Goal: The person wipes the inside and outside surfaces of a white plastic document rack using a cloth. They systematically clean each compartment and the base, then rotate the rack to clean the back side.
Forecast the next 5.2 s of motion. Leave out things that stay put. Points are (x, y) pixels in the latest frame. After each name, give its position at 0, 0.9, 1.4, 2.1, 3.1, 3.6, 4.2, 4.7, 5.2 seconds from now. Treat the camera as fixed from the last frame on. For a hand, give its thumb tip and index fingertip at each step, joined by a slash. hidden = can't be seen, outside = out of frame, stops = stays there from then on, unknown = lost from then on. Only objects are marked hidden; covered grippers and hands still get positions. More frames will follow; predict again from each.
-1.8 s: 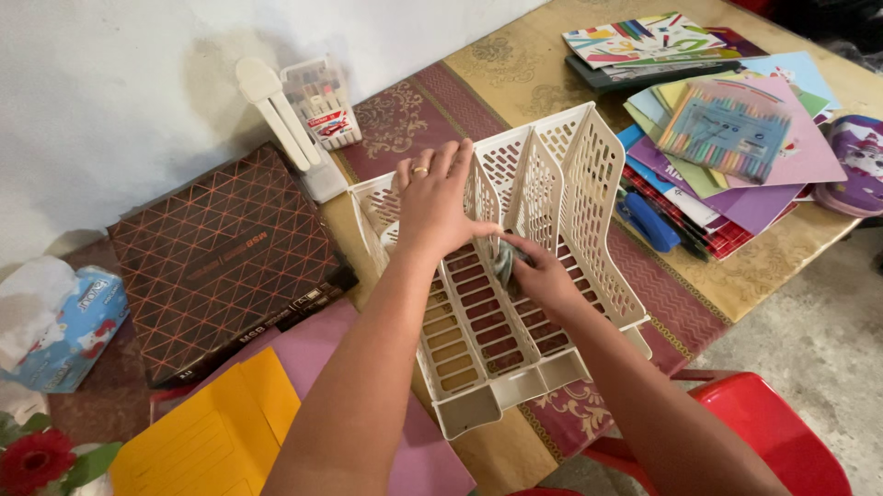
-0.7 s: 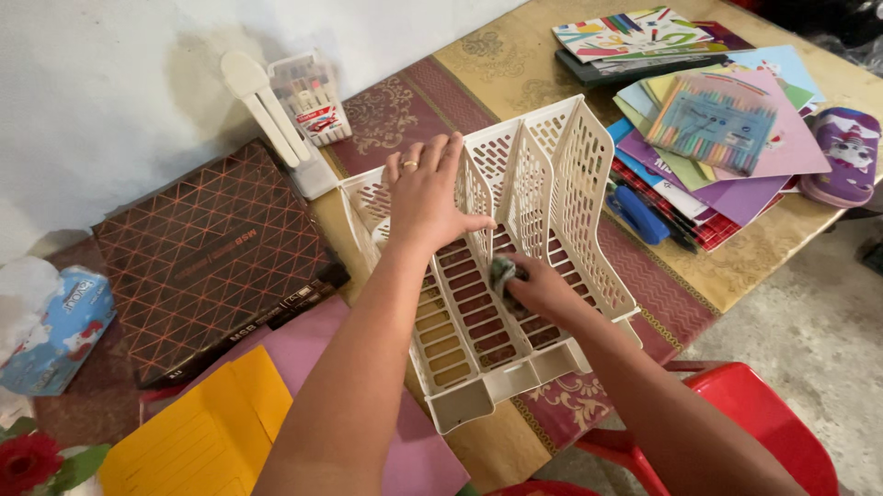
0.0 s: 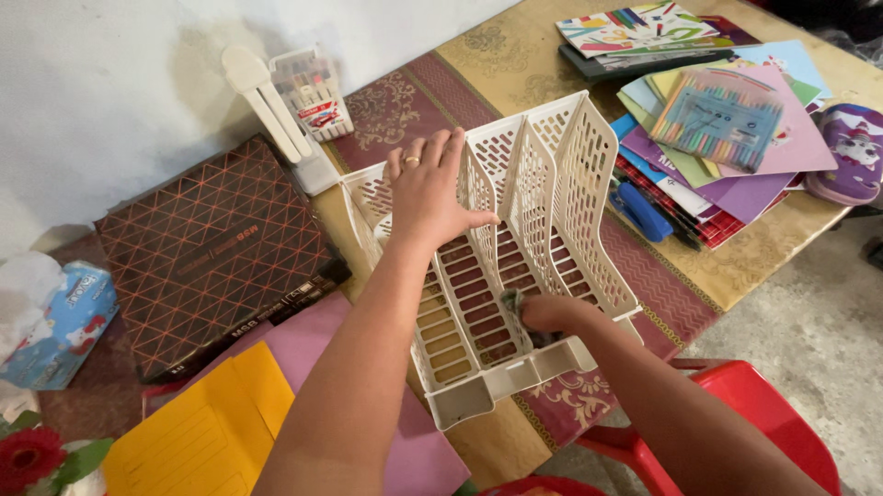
grey-green cloth: (516, 306) (511, 175) (501, 142) (495, 160) (507, 197) (507, 172) (502, 173) (506, 210) (500, 163)
left hand: (494, 225)/(457, 131) (501, 213)/(467, 133) (498, 218)/(468, 141) (491, 217)/(465, 137) (496, 212)/(467, 135) (497, 209)/(466, 132) (495, 208)/(462, 132) (493, 208)/(460, 132) (489, 209)/(479, 143)
right hand: (530, 317)/(524, 321) (526, 172)/(508, 164) (503, 152)/(506, 138) (501, 172)/(501, 148) (506, 206)/(492, 207) (506, 188)/(498, 178) (494, 195)/(505, 172) (487, 212)/(492, 220) (497, 185)/(507, 158)

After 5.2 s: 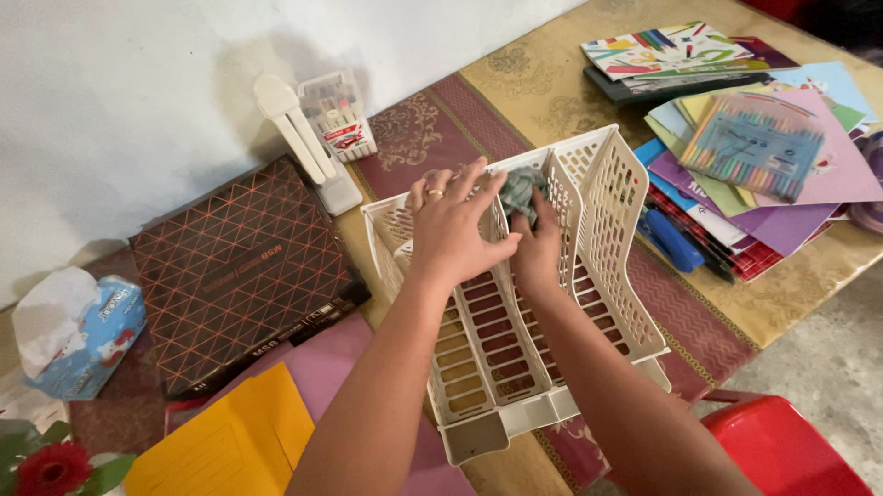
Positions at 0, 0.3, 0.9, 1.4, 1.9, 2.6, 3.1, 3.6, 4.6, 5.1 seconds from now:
grey-green cloth: (523, 192) (523, 193) (530, 234) (525, 224) (522, 189) (509, 168) (510, 171) (533, 234) (528, 299) (524, 250)
left hand: (511, 242)/(502, 175) (512, 240)/(506, 184) (514, 242)/(507, 185) (515, 242)/(506, 185) (513, 242)/(499, 176) (519, 238)/(469, 158) (514, 245)/(480, 172) (513, 238)/(481, 168) (513, 234)/(499, 175) (526, 298)/(502, 268)
right hand: (520, 214)/(531, 187) (518, 223)/(529, 196) (506, 242)/(504, 246) (517, 236)/(510, 239) (513, 201)/(520, 177) (514, 191)/(521, 146) (522, 190)/(521, 154) (518, 241)/(511, 234) (534, 306)/(524, 293) (503, 281)/(503, 267)

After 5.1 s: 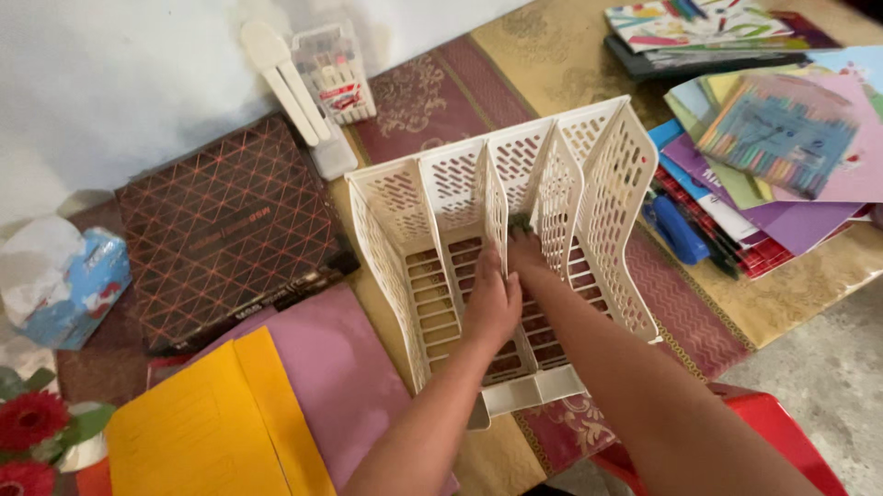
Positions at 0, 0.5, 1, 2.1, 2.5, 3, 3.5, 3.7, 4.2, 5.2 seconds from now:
grey-green cloth: (520, 223) (525, 220) (524, 237) (529, 237) (533, 254) (532, 271) (528, 288) (526, 299) (526, 315) (530, 302)
right hand: (495, 252)/(497, 238) (508, 265)/(510, 236) (512, 284)/(505, 269) (517, 287)/(526, 252) (524, 300)/(528, 285) (524, 306)/(516, 292) (522, 318)/(524, 305) (523, 329)/(527, 320) (520, 347)/(528, 338) (534, 324)/(544, 287)

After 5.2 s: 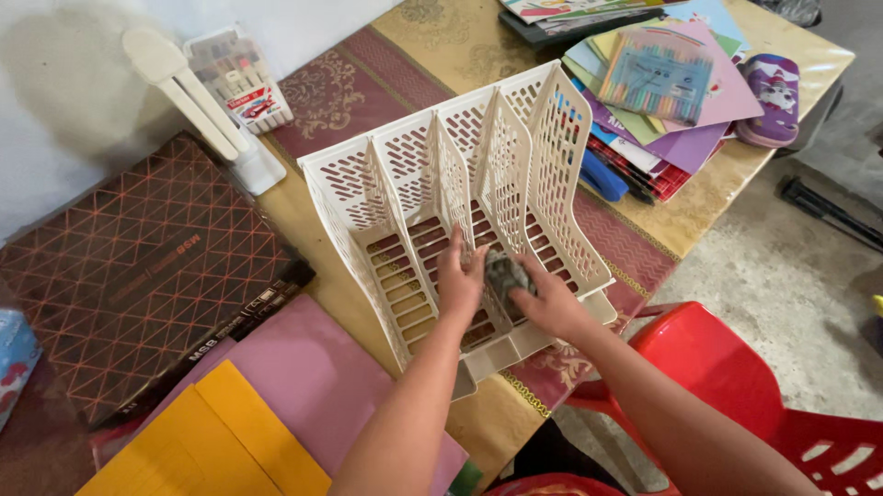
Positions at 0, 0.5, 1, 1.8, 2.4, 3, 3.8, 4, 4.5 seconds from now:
grey-green cloth: (505, 276) (500, 293) (535, 300) (535, 261) (525, 199) (521, 209) (529, 251) (524, 223) (499, 121)
left hand: (483, 253)/(456, 227) (503, 311)/(500, 275) (505, 320)/(493, 269) (515, 327)/(529, 319) (522, 326)/(530, 325) (521, 321)/(527, 321) (511, 307)/(504, 257) (512, 305)/(489, 253) (512, 308)/(496, 254)
right hand: (515, 295)/(514, 259) (513, 324)/(496, 291) (537, 336)/(526, 308) (539, 287)/(538, 253) (529, 217)/(536, 189) (525, 230)/(528, 202) (532, 267)/(529, 237) (528, 238)/(532, 205) (508, 126)/(512, 97)

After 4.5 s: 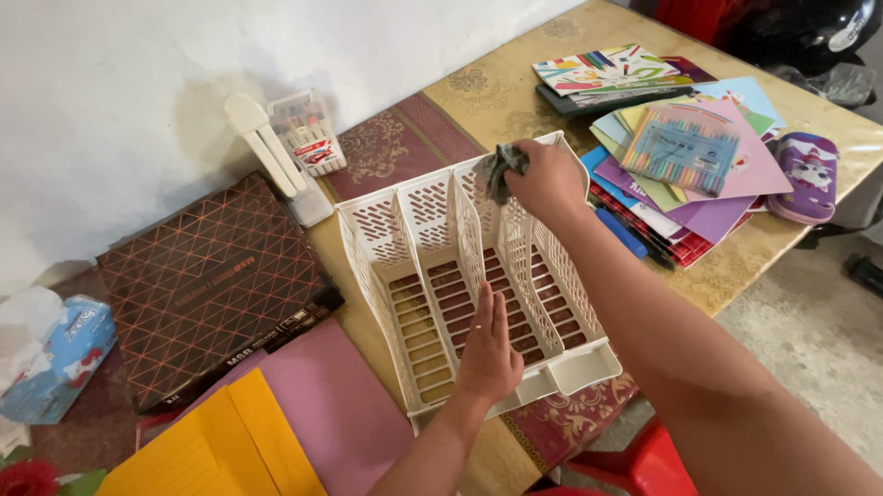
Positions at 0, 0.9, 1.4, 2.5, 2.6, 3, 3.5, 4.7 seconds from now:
grey-green cloth: (504, 171) (516, 170) (517, 218) (518, 212) (518, 213) (519, 174) (526, 230) (528, 258)
left hand: (508, 346)/(494, 291) (525, 194)/(503, 182) (513, 195)/(499, 191) (513, 192)/(498, 195) (513, 192)/(499, 195) (512, 186)/(499, 189) (520, 181)/(502, 195) (522, 191)/(504, 190)
right hand: (510, 175)/(517, 150) (534, 187)/(520, 175) (519, 229)/(520, 215) (516, 216)/(516, 201) (518, 220)/(515, 204) (525, 183)/(523, 165) (525, 235)/(520, 226) (528, 265)/(522, 258)

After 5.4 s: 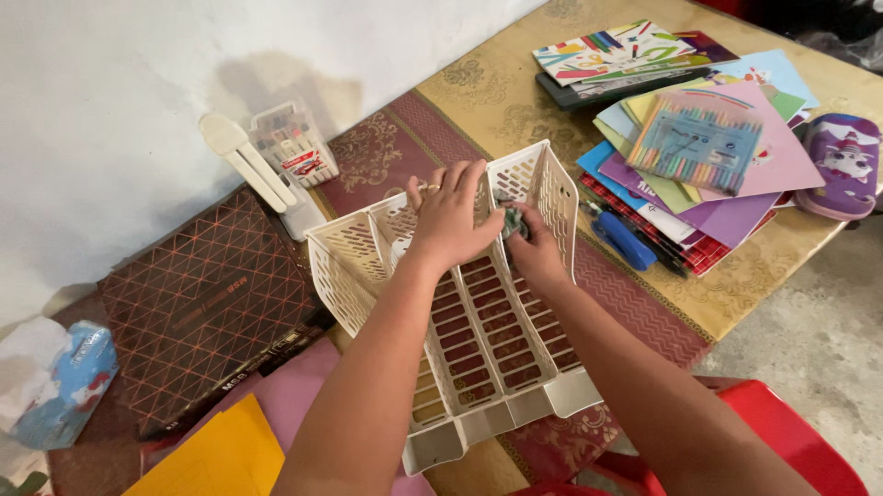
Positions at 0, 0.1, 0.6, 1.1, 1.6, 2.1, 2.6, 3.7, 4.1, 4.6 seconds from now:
grey-green cloth: (512, 223) (511, 229) (512, 240) (510, 204) (512, 243) (509, 244) (513, 247) (513, 224) (522, 258) (520, 252)
right hand: (506, 230)/(503, 206) (508, 244)/(506, 218) (510, 250)/(506, 234) (509, 217)/(503, 191) (509, 253)/(506, 236) (510, 247)/(505, 236) (508, 254)/(508, 241) (511, 228)/(508, 210) (511, 269)/(510, 259) (515, 240)/(510, 221)

